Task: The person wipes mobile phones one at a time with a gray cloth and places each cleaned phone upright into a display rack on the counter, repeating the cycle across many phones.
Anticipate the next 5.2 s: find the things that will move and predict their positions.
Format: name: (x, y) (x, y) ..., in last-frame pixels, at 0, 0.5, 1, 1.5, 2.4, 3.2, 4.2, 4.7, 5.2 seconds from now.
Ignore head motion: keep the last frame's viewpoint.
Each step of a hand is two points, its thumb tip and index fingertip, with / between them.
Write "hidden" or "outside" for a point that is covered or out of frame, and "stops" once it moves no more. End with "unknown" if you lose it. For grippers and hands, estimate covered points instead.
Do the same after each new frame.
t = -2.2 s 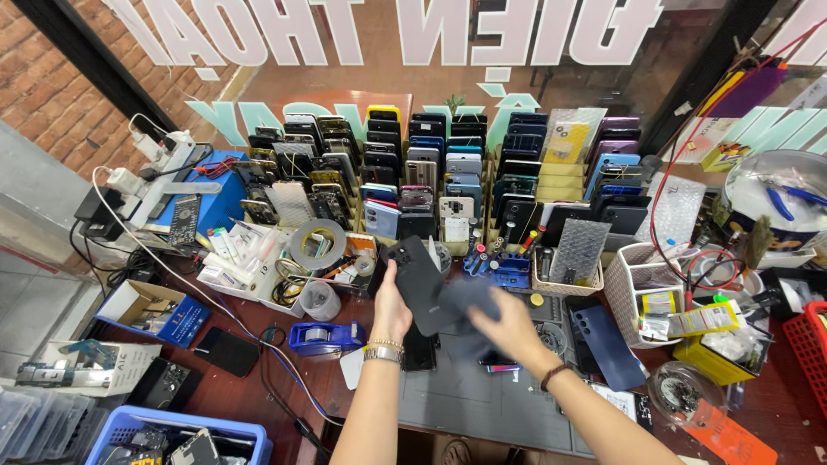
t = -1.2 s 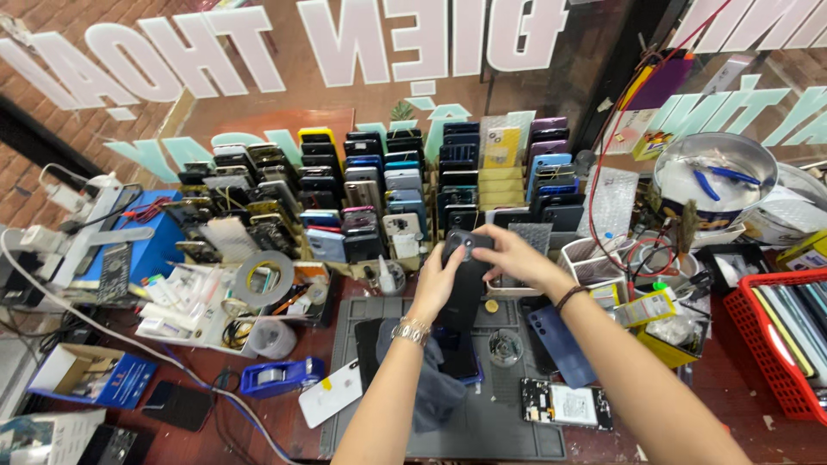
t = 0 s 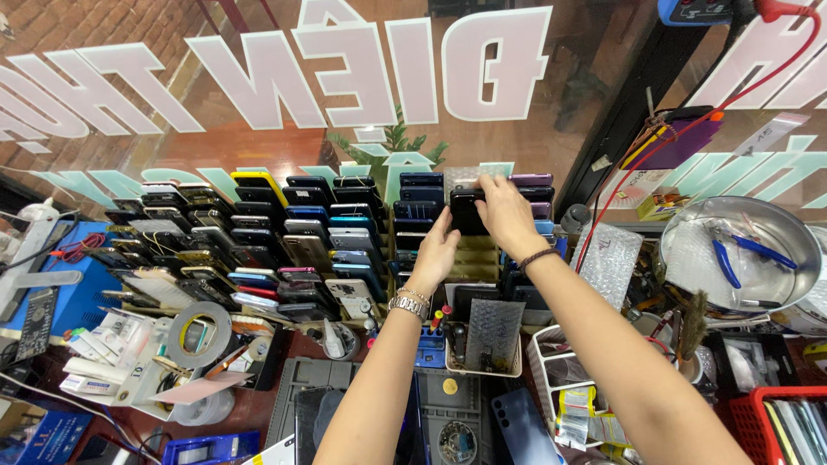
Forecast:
gray cloth: outside outside outside outside outside (385, 378) (421, 414) (418, 395) (383, 400)
matte black phone: (468, 211) (495, 218) stops
glossy navy phone: (422, 422) (422, 422) (422, 422) (433, 394) (383, 405) hidden (382, 363) (383, 343) (361, 326)
left hand: (457, 230)/(446, 205) (395, 248)/(411, 252) (407, 318)/(414, 321) (432, 360)/(429, 345) (400, 355)/(420, 340) (355, 345)/(395, 329) (372, 322)/(387, 314) (405, 330)/(414, 314) (378, 309)/(399, 294)
right hand: (479, 204)/(482, 187) (452, 215)/(454, 208) (443, 337)/(445, 344) (454, 359)/(466, 347) (466, 335)/(458, 333) (383, 366)/(386, 330) (435, 343)/(440, 316) (421, 339)/(431, 312) (396, 358)/(398, 324)

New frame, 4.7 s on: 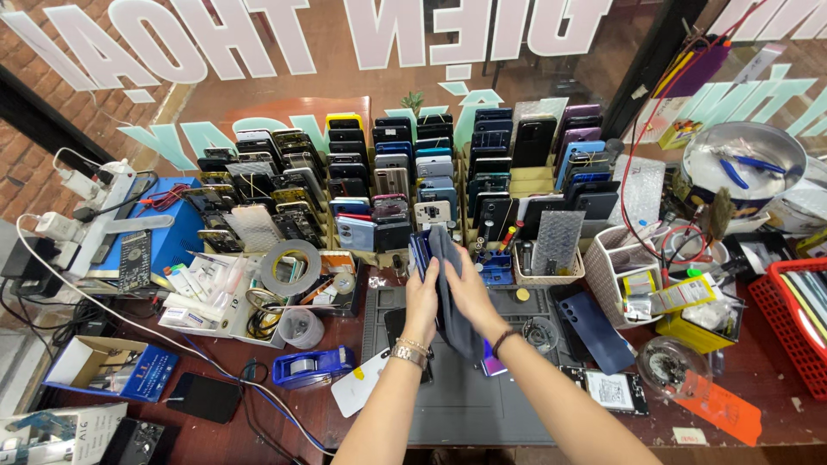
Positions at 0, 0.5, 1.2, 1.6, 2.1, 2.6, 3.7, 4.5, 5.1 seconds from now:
gray cloth: (452, 300) (433, 287) (453, 351) (453, 351) hidden hidden (432, 330) (533, 344) (509, 343)
glossy navy phone: (419, 258) (398, 246) (473, 249) (533, 145) (514, 177) (507, 190) (529, 161) stops
iridescent blue-purple phone: (492, 358) (492, 358) (492, 358) (492, 358) (492, 358) (492, 358) (492, 358) (487, 344) (475, 340)
left hand: (430, 260)/(433, 252) (406, 241)/(420, 234) (474, 242)/(472, 225) (481, 159)/(484, 144) (495, 190)/(488, 168) (488, 206)/(484, 194) (420, 319)/(418, 322) (487, 338)/(450, 328) (467, 309)/(463, 308)
right hand: (444, 268)/(448, 249) (427, 278)/(425, 250) (493, 219)/(485, 208) (559, 130)/(560, 115) (525, 163)/(521, 151) (511, 183)/(510, 170) (422, 387)/(422, 322) (553, 360)/(545, 323) (511, 361)/(519, 321)

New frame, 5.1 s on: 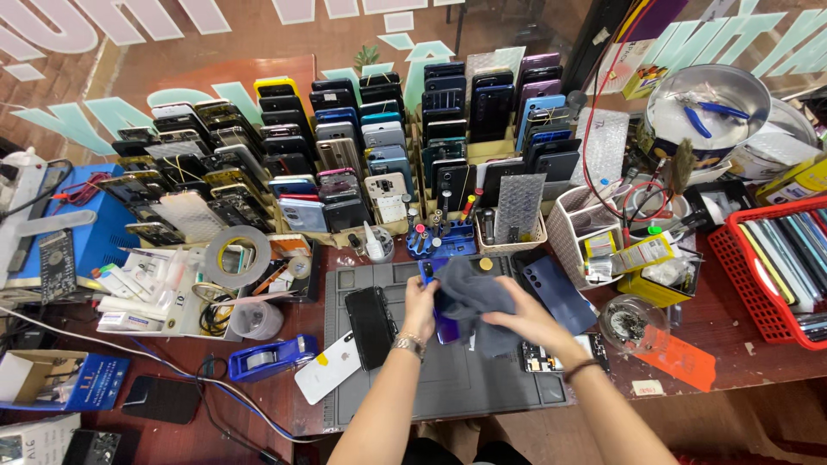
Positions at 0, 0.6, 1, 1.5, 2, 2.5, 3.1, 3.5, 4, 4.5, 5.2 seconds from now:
gray cloth: (476, 304) (443, 249) (435, 298) (434, 293) (484, 302) (491, 304) (450, 287) (411, 266) (416, 265) (444, 301) (436, 333)
iridescent blue-purple phone: (441, 304) (433, 299) (385, 274) (393, 284) (396, 300) (384, 293) stops
dark silver-edged phone with white label: hidden hidden (416, 289) (416, 289) (416, 289) (442, 281) (411, 308) (421, 341) (396, 305) (368, 265) (497, 172)
left hand: (439, 270)/(435, 270) (408, 269)/(418, 259) (360, 250)/(378, 241) (369, 250)/(383, 248) (385, 266)/(379, 258) (451, 294)/(429, 286) (431, 282)/(436, 273) (431, 289)/(434, 280) (396, 265)/(406, 258) (360, 253)/(369, 243) (475, 212)/(468, 194)
right hand: (483, 318)/(491, 278) (445, 247)/(461, 227) (437, 302)/(444, 273) (429, 300)/(437, 272) (487, 280)/(491, 268) (505, 278)/(502, 275) (454, 263)/(462, 247) (420, 257)/(432, 236) (409, 281)/(422, 263) (444, 299)/(458, 284) (499, 174)/(496, 164)

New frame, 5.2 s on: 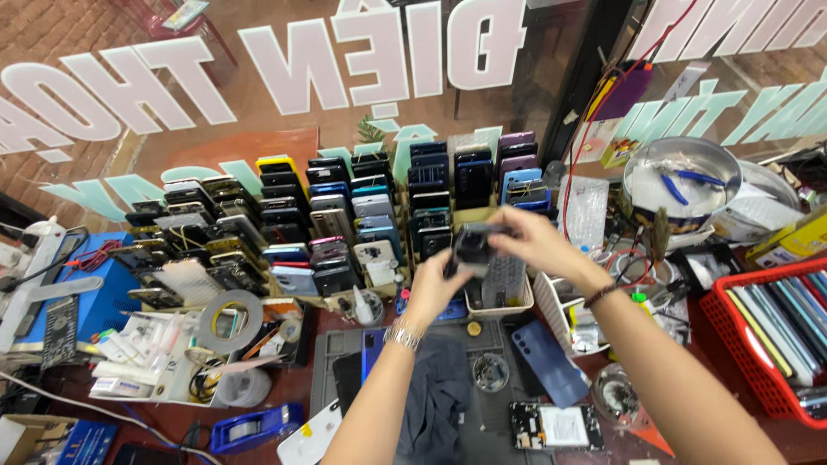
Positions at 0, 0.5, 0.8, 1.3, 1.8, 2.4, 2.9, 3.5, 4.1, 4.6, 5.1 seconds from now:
iridescent blue-purple phone: (372, 351) (372, 351) (372, 351) (372, 351) (372, 351) (379, 361) (422, 312) (472, 201) (461, 210) (471, 196) (471, 196)
dark silver-edged phone with white label: (474, 249) (471, 195) (464, 202) (463, 193) stops
left hand: (469, 273)/(462, 255) (446, 218)/(442, 194) (446, 228)/(438, 208) (417, 243)/(420, 232) (356, 299)/(364, 295) (391, 353)/(372, 343) (414, 317)/(413, 310) (439, 219)/(439, 202) (435, 226)/(429, 210) (386, 245)/(393, 237) (356, 338)/(341, 344)
right hand: (488, 239)/(485, 229) (472, 199)/(473, 188) (465, 208)/(463, 199) (464, 197)/(463, 194) (396, 306)/(389, 311) (396, 357)/(396, 357) (447, 292)/(442, 281) (487, 194)/(486, 186) (471, 213)/(469, 199) (434, 230)/(438, 219) (402, 385)/(405, 335)

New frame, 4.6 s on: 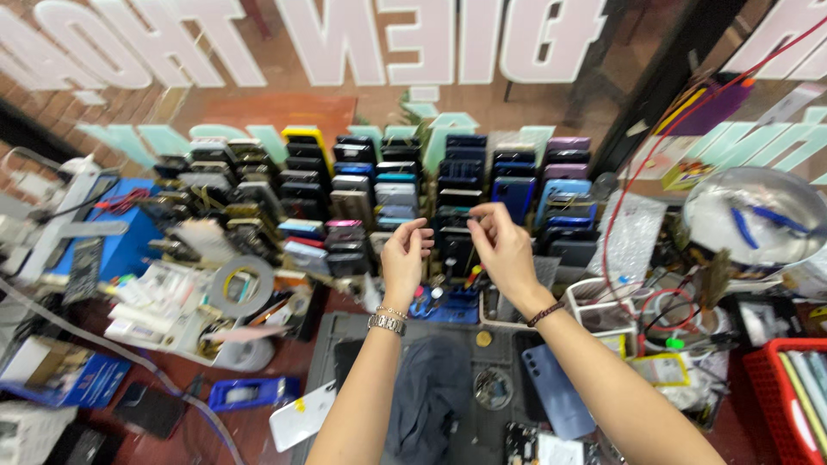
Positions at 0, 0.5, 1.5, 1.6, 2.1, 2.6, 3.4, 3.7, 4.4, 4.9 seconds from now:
gray cloth: (429, 394) (429, 394) (384, 342) (415, 377) (412, 373) (419, 394) stops
black phone with exposed back: (348, 362) (364, 371) (358, 299) (355, 321) (346, 315) (346, 312) (381, 313) (423, 310) (490, 291) (532, 197)
left hand: (417, 230)/(425, 222) (373, 315)/(357, 318) (370, 280)/(376, 269) (359, 284)/(371, 270) (345, 276)/(365, 268) (356, 278)/(386, 281) (394, 276)/(411, 271) (420, 269)/(429, 259) (476, 264)/(482, 259) (478, 211)/(472, 189)
right hand: (471, 225)/(476, 214) (411, 372)/(422, 322) (402, 349)/(397, 321) (426, 355)/(416, 328) (421, 373)/(414, 344) (406, 292)/(399, 271) (422, 282)/(415, 280) (438, 286)/(443, 268) (496, 264)/(494, 253) (532, 197)/(536, 183)

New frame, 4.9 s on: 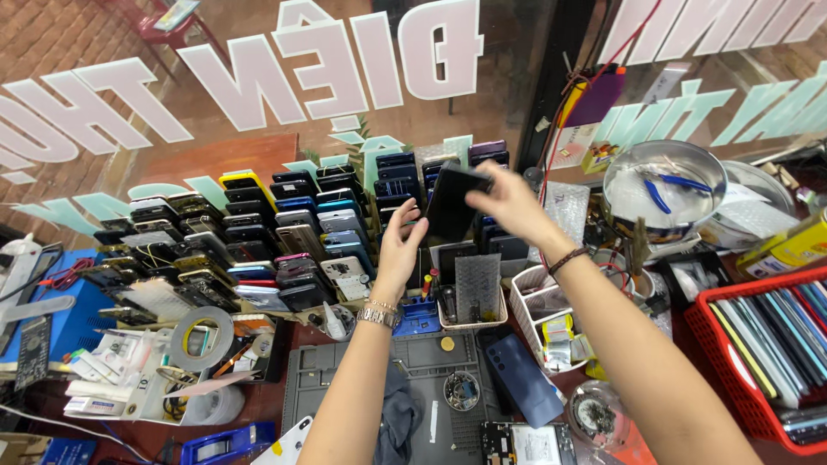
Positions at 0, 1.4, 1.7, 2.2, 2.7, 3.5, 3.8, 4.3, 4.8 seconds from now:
black phone with exposed back: (454, 203) (440, 212) (440, 216) (434, 208) stops
black phone with white backing sheet: (452, 257) (458, 276) (456, 260) (454, 268) (455, 259) (454, 240) (454, 243) (455, 240) (474, 230)
left hand: (423, 223)/(416, 204) (448, 288)/(449, 279) (441, 272)/(443, 254) (425, 273)/(422, 255) (427, 270)/(425, 257) (429, 265)/(427, 253) (424, 269)/(424, 256) (382, 266)/(382, 259) (415, 267)/(404, 249)
right hand: (469, 201)/(470, 188) (458, 228)/(460, 216) (464, 236)/(460, 231) (463, 263)/(458, 250) (463, 253)/(461, 241) (462, 229)/(459, 216) (460, 238)/(458, 222) (454, 225)/(457, 219) (439, 264)/(441, 241)

